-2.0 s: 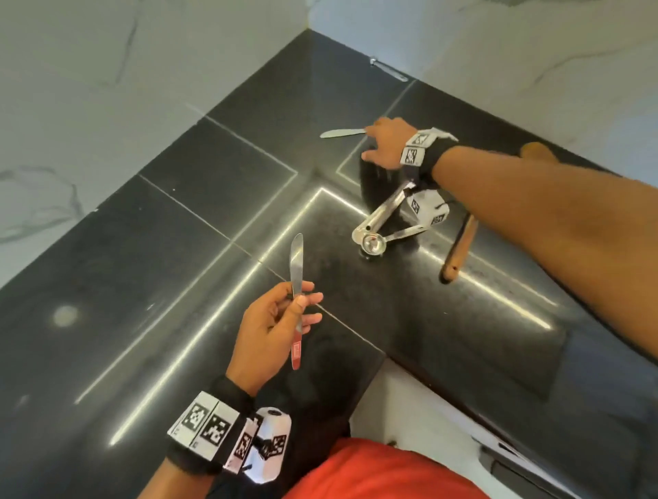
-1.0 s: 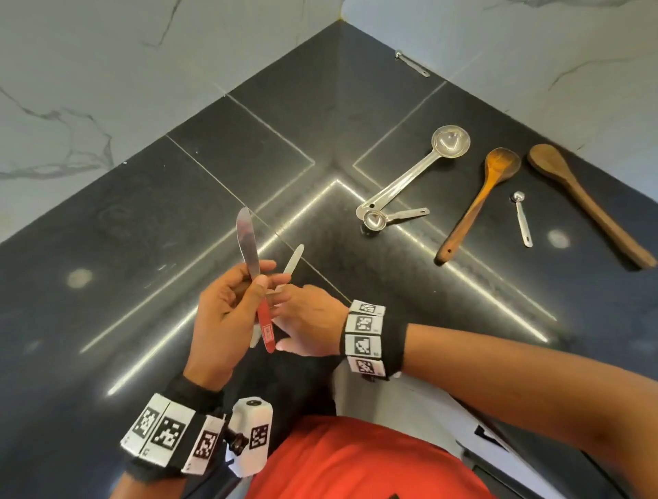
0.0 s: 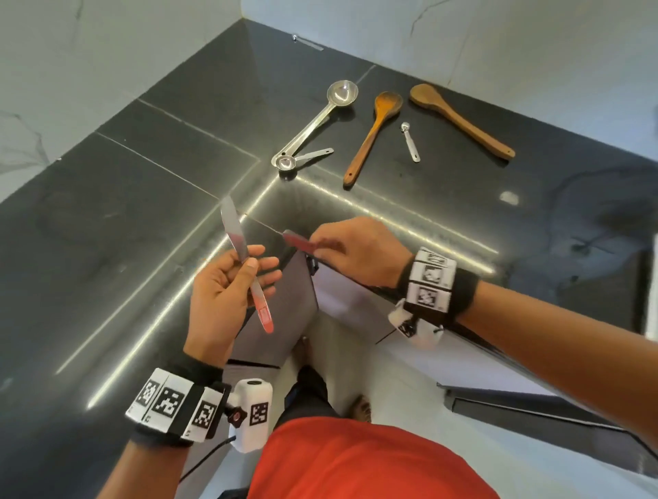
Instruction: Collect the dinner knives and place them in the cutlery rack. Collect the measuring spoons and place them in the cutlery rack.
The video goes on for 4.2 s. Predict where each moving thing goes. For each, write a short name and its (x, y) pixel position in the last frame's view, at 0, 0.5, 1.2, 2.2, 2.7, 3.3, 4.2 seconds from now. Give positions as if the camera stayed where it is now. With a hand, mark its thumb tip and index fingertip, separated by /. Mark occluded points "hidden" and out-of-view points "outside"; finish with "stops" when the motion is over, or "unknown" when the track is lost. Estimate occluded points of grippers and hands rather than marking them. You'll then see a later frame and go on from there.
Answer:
steel dinner knife with red sticker: (248, 264) (394, 272) (497, 213) outside outside outside hidden
steel dinner knife with red sticker: (311, 247) (400, 267) (499, 211) outside outside outside hidden
left hand: (256, 262)/(268, 251) (399, 267)/(417, 262) (501, 203)/(521, 200) outside outside outside (331, 209)/(332, 192)
right hand: (322, 251)/(317, 250) (406, 249)/(409, 236) (521, 242)/(499, 252) outside outside outside (397, 138)/(410, 136)

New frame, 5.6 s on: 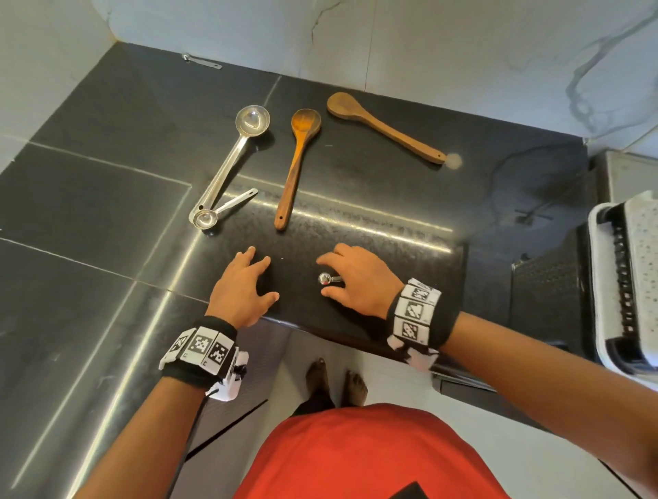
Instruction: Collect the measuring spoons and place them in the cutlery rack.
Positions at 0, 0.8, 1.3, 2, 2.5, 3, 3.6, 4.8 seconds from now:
small steel measuring spoon: (335, 279) (227, 260) (152, 253) (174, 186) (157, 135) (138, 130) (134, 145) (156, 168)
larger steel measuring spoon: (226, 207) (226, 207) (222, 202) (198, 187) (177, 143) (160, 139) (156, 155) (174, 177)
tiny steel measuring spoon: (202, 61) (202, 61) (202, 61) (202, 61) (202, 61) (198, 59) (182, 122) (174, 160)
left hand: (275, 294)/(265, 254) (236, 253)/(244, 249) (150, 240)/(173, 238) (182, 174)/(201, 178) (169, 133)/(182, 137) (147, 128)/(164, 132) (142, 143)/(159, 143) (165, 166)/(178, 160)
right hand: (325, 294)/(319, 268) (217, 222)/(212, 219) (222, 211)/(225, 205) (187, 188)/(207, 193) (204, 111)/(221, 112) (216, 85)/(219, 75) (188, 130)/(186, 126) (161, 137)/(153, 132)

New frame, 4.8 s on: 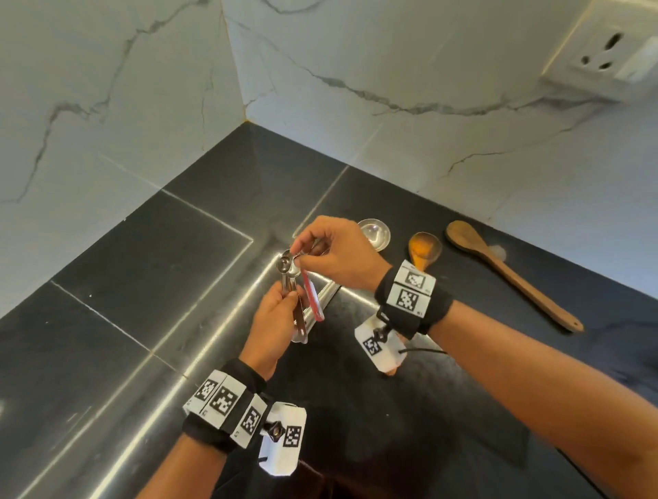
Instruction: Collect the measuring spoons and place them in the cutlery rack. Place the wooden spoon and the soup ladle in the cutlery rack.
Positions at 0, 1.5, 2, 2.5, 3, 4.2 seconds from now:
small steel measuring spoon: (291, 296) hidden hidden outside outside hidden
larger steel measuring spoon: (297, 298) hidden hidden outside outside hidden
tiny steel measuring spoon: (306, 285) hidden hidden outside outside hidden
left hand: (295, 290)/(313, 289) outside outside outside outside outside

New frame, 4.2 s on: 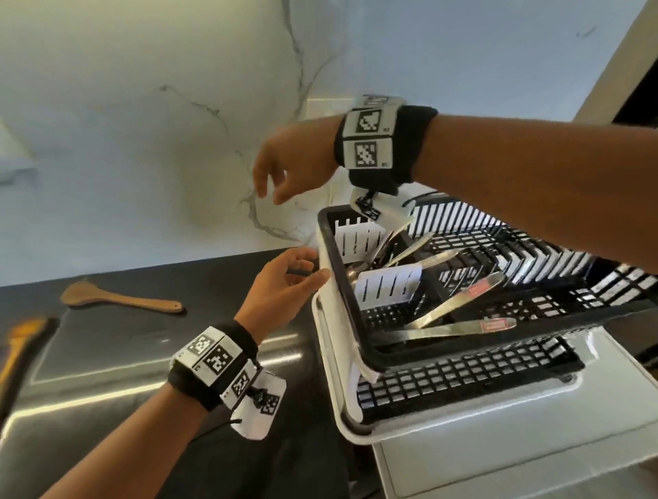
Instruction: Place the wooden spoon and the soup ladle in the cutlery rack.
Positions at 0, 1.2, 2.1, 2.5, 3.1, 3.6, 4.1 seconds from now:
orange-stained wooden spoon: (10, 365) (10, 365) outside outside outside outside outside
brown wooden spoon: (121, 299) (111, 327) (67, 387) outside outside outside outside
left hand: (320, 276)/(313, 259) outside outside outside outside outside outside
right hand: (263, 201)/(253, 197) (114, 352)/(121, 344) (40, 398)/(74, 359) outside outside outside outside

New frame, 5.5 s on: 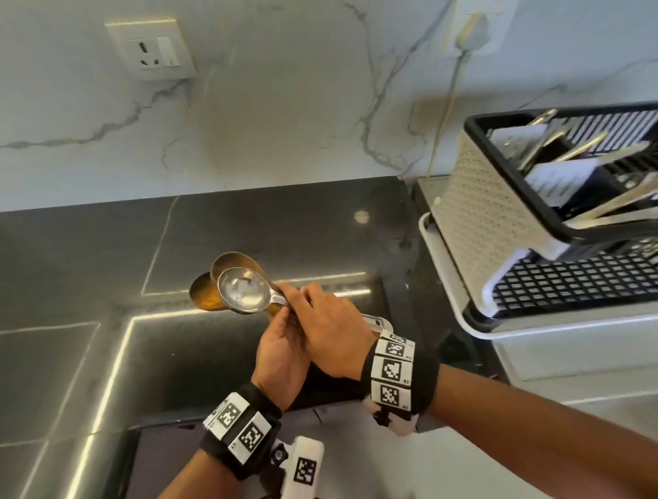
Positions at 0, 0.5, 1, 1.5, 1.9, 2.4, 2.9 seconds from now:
orange-stained wooden spoon: (262, 309) (320, 185) outside (639, 128) (618, 145) hidden hidden
brown wooden spoon: (276, 291) (338, 163) outside (648, 120) (617, 138) (601, 143) (601, 143)
steel soup ladle: (293, 302) (350, 171) outside outside (626, 136) (615, 150) (615, 150)
left hand: (286, 309)/(307, 294) (406, 238)/(404, 211) (526, 182)/(517, 160) (525, 182)/(520, 158) (527, 182)/(523, 155) (606, 170)/(525, 154) (527, 178)/(522, 158)
right hand: (296, 326)/(283, 282) (379, 196)/(347, 138) outside outside/(632, 117) (634, 152)/(580, 143) (612, 141)/(582, 137) (616, 140)/(589, 138)

